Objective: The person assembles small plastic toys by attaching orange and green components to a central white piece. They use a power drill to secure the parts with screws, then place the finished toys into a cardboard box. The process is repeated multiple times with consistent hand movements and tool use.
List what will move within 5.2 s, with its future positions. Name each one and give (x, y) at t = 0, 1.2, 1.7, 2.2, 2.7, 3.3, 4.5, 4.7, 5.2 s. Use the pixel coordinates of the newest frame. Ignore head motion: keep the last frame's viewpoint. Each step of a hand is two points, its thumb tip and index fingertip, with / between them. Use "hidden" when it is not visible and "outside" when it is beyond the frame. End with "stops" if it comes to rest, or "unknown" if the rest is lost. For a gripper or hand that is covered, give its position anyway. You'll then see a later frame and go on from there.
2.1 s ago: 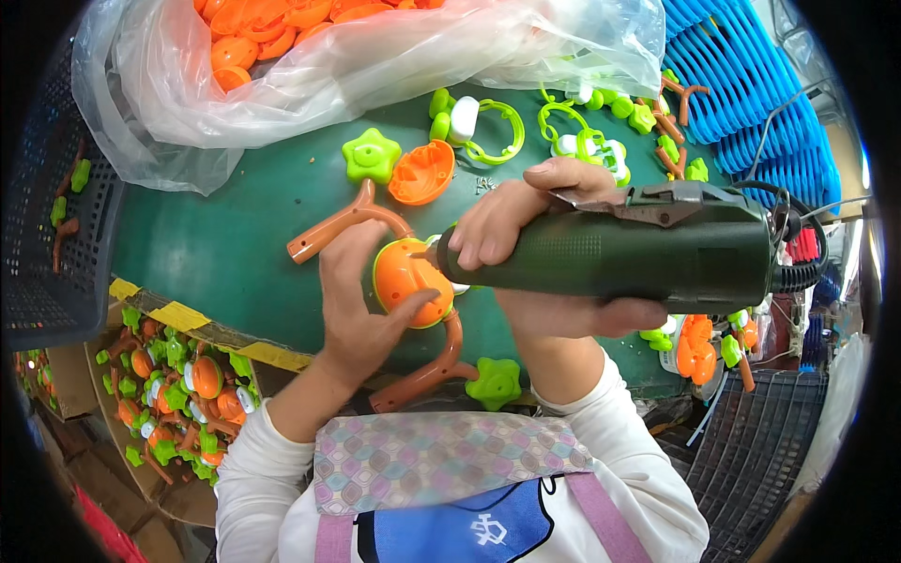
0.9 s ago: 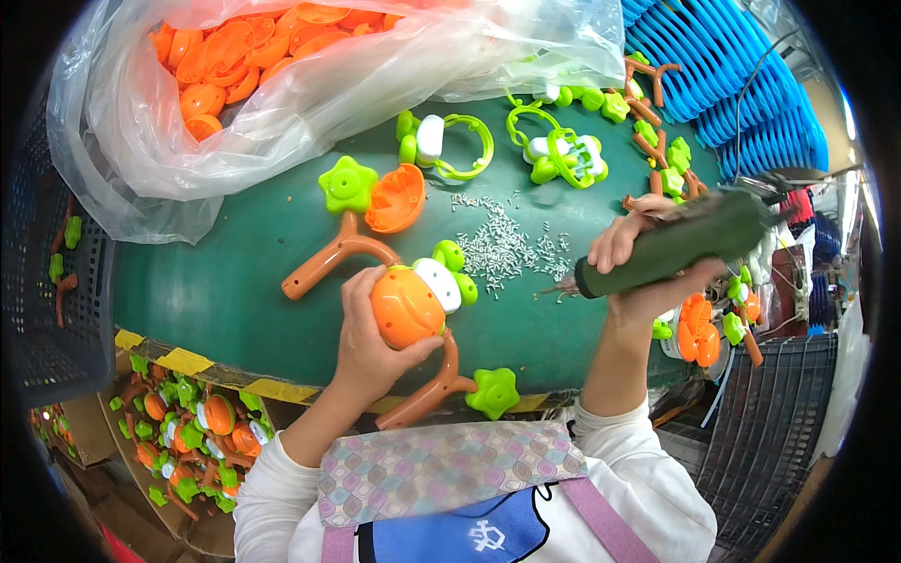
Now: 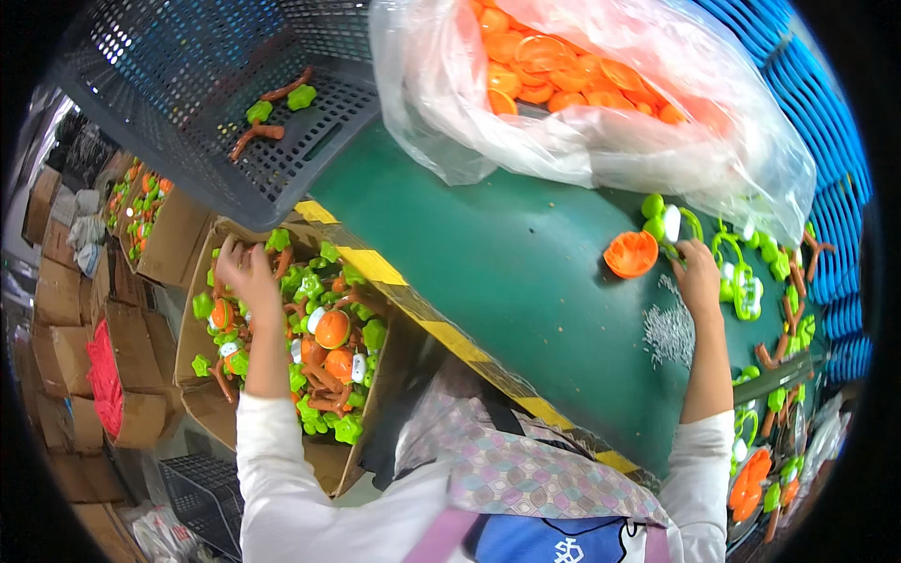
brown branch with green star: (282, 260) (460, 243) (479, 301) (496, 307) (510, 324) (505, 307) (530, 333) (525, 325) (508, 312)
green ring with white eye piece: (674, 227) (579, 326) (585, 323) (586, 324) (608, 332) (604, 327) (609, 332) (599, 321) (582, 320)
brown branch with green star: hidden hidden hidden hidden hidden (802, 403) (802, 441) (743, 458) (652, 411)
left hand: (257, 243)/(229, 235) (425, 317)/(436, 306) (491, 332)/(514, 319) (527, 322)/(537, 307) (537, 317)/(548, 314) (529, 317)/(539, 304) (582, 372)/(607, 366) (577, 377)/(603, 357) (553, 376)/(566, 369)
right hand: (673, 264)/(677, 247) (556, 392)/(556, 371) (563, 372)/(567, 364) (565, 387)/(567, 378) (619, 352)/(618, 339) (583, 385)/(586, 376) (776, 458)/(791, 458) (710, 480)/(748, 461) (617, 426)/(646, 393)

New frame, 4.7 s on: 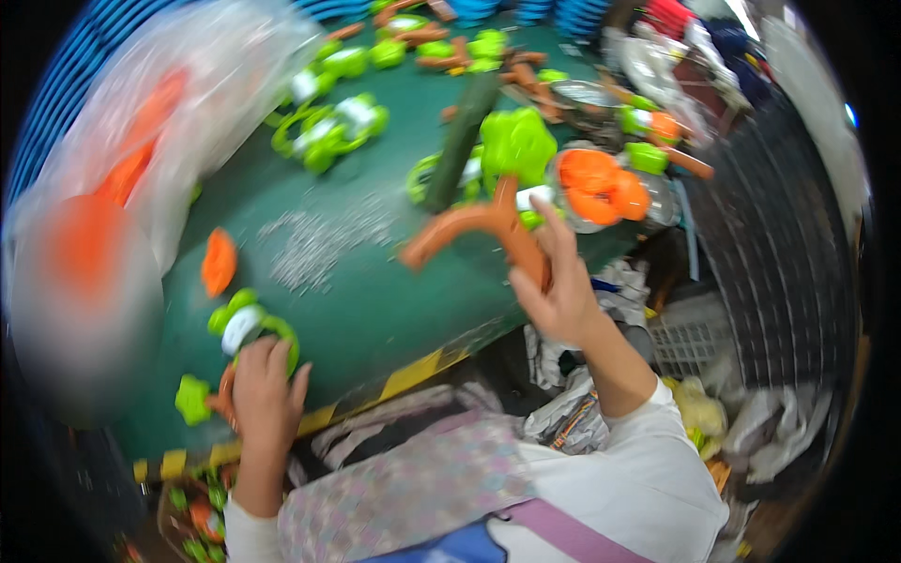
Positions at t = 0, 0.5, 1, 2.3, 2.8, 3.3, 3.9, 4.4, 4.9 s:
brown branch with green star: (222, 403) (213, 406) (213, 406) (213, 406) (213, 406) (213, 406) (213, 406) (221, 413) (191, 401)
green ring with white eye piece: (251, 332) (253, 341) (256, 348) (248, 356) (248, 356) (258, 340) (237, 328) (245, 357) (232, 363)
brown branch with green star: (503, 220) (353, 327) (326, 326) (298, 333) (266, 341) (266, 341) (266, 341) (293, 355) (283, 382)
orange half shell: hidden hidden hidden (105, 232) (180, 347) (287, 430) (252, 374) (261, 387) (239, 391)
left hand: (302, 373)/(285, 344) (290, 393)/(280, 384) (290, 403)/(279, 389) (96, 224)/(92, 222) (194, 364)/(169, 330) (268, 401)/(266, 384) (241, 416)/(217, 395) (255, 406)/(244, 371) (235, 407)/(219, 374)
right hand: (519, 270)/(527, 205) (373, 357)/(337, 320) (319, 338)/(286, 323) (299, 334)/(272, 316) (219, 390)/(191, 370) (326, 422)/(315, 422) (297, 378)/(276, 375) (295, 346)/(271, 323) (279, 375)/(265, 358)

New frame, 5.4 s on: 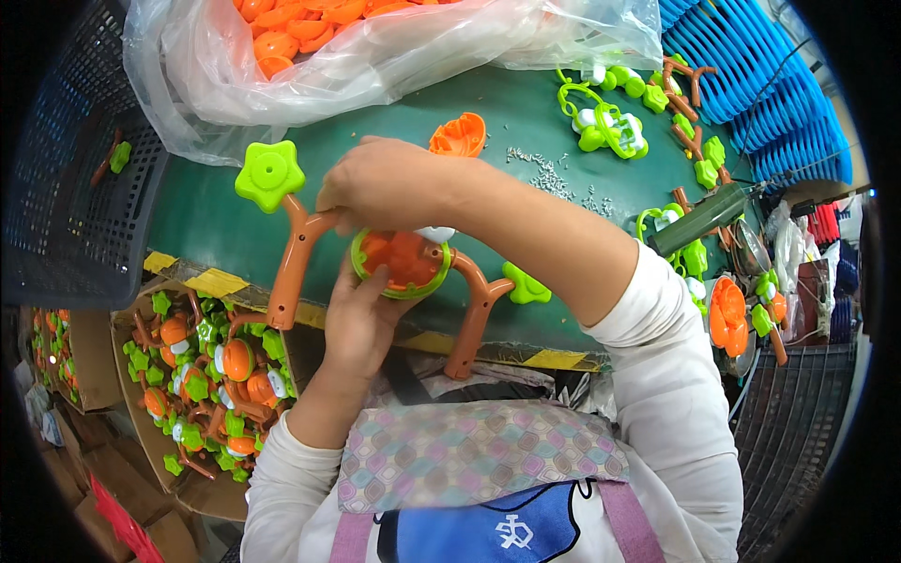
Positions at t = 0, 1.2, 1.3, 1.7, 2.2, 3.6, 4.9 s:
brown branch with green star: (304, 228) (323, 236) (327, 231) (323, 232) (323, 234) (408, 176) (401, 182)
green ring with white eye piece: (417, 238) (416, 208) (423, 208) (418, 204) (427, 204) (478, 238) (477, 241)
brown branch with green star: (483, 293) (499, 276) (498, 275) (496, 269) (496, 281) (492, 330) (498, 327)
orange half shell with screw holes: (458, 138) (434, 236) (443, 237) (438, 232) (418, 248) (452, 250) (451, 255)
left hand: (383, 267)/(379, 228) (419, 270)/(396, 222) (424, 271)/(402, 221) (417, 266)/(402, 222) (414, 279)/(403, 226) (453, 235)/(443, 216) (454, 242)/(440, 221)
right hand: (342, 230)/(341, 216) (451, 272)/(424, 203) (450, 275)/(437, 199) (457, 273)/(432, 202) (437, 295)/(411, 220) (528, 226)/(528, 215) (640, 247)/(664, 241)

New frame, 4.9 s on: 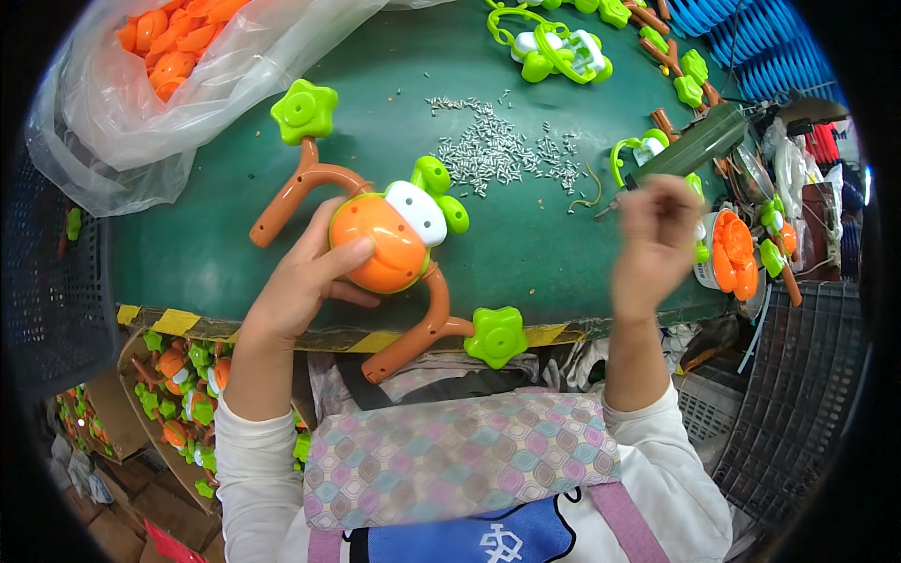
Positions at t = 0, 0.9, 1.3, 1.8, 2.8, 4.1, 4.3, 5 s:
dark green electric screwdriver: (690, 151) (623, 160) (629, 180) (618, 179) (605, 149) (531, 240) (723, 299) (682, 161)
brown branch with green star: (308, 173) (307, 173) (306, 179) (304, 183) (300, 189) (316, 171) (312, 171) (309, 169)
left hand: (370, 233)/(368, 201) (363, 234)/(370, 205) (363, 237)/(371, 212) (359, 239)/(367, 213) (355, 244)/(365, 215) (372, 233)/(374, 209) (360, 225)/(364, 205) (354, 235)/(345, 199)
right hand: (616, 194)/(647, 183) (556, 134)/(581, 84) (568, 145)/(591, 97) (568, 149)/(582, 99) (577, 117)/(563, 84) (407, 334)/(387, 213) (653, 392)/(526, 161) (668, 152)/(635, 112)

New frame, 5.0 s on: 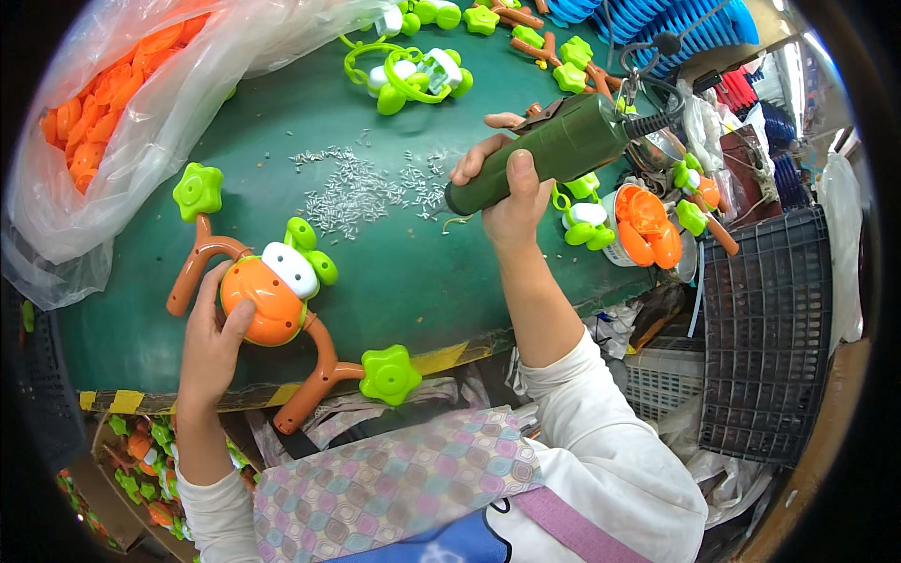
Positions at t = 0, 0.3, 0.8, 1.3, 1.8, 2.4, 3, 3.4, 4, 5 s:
dark green electric screwdriver: (542, 152) (544, 168) (461, 185) (342, 226) (288, 276) (251, 220) (297, 184) (434, 176) (337, 164) (321, 185)
brown branch with green star: (204, 243) (206, 242) (203, 244) (203, 244) (203, 244) (202, 246) (201, 227) (192, 243) (183, 246) (185, 246)
green ring with white eye piece: (286, 273) (289, 269) (279, 259) (279, 259) (279, 259) hidden hidden (270, 270) (261, 263) (262, 265)
brown branch with green star: (329, 370) (329, 368) (328, 369) (328, 369) (328, 369) (336, 364) (330, 364) (309, 370) stops
orange half shell with screw holes: (262, 301) (266, 298) (273, 294) (273, 294) (273, 294) (270, 312) (264, 286) (248, 295) stops
left hand: (247, 299)/(239, 266) (259, 296)/(244, 261) (280, 298)/(266, 285) (265, 324)/(237, 318) (298, 328)/(224, 286) (310, 311)/(234, 247) (299, 304)/(228, 247) (275, 315)/(218, 262) (254, 294)/(247, 281) (281, 309)/(225, 262)
right hand: (520, 149)/(490, 116) (591, 175)/(480, 102) (570, 188)/(389, 94) (475, 248)/(261, 122) (323, 342)/(209, 183) (186, 344)/(182, 243) (243, 315)/(180, 177) (426, 200)/(372, 152) (450, 162)/(251, 97) (296, 254)/(230, 137)

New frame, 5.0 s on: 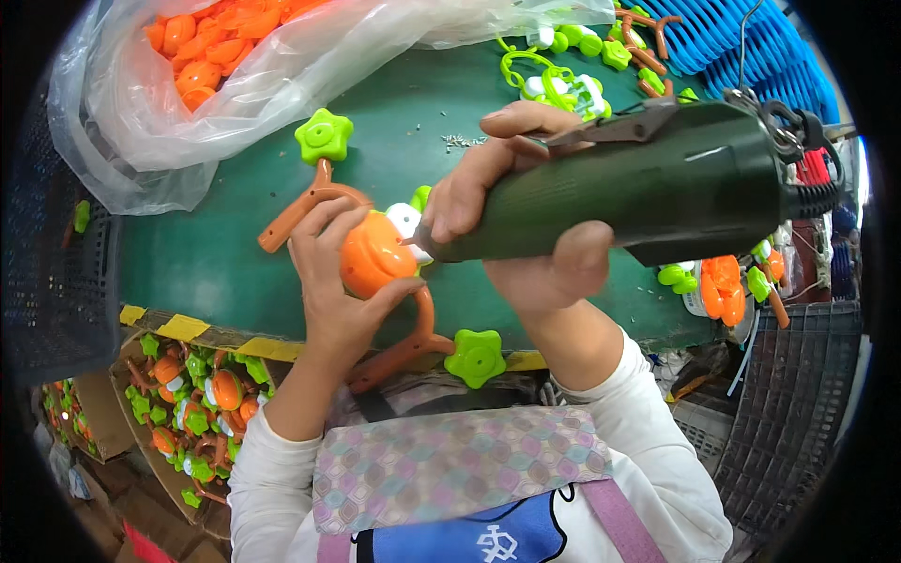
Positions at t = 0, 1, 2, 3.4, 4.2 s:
dark green electric screwdriver: (612, 190) (612, 110) (487, 50) (446, 87) (680, 157)
brown branch with green star: (322, 189) (318, 182) (327, 176) (337, 178) (243, 190)
green ring with white eye piece: (405, 229) (403, 228) (409, 218) (421, 227) (273, 248)
brown branch with green star: (424, 341) (419, 334) (423, 324) (429, 326) (369, 343)
orange half shell with screw holes: (377, 256) (374, 251) (381, 245) (382, 239) (262, 285)
left hand: (408, 276)/(370, 217) (400, 272)/(371, 211) (381, 220)/(377, 210) (411, 259)/(361, 205) (319, 279)/(246, 243)
right hand: (626, 239)/(474, 103) (601, 122)/(498, 44) (449, 52)/(455, 32) (377, 153)/(347, 111) (704, 152)/(647, 97)

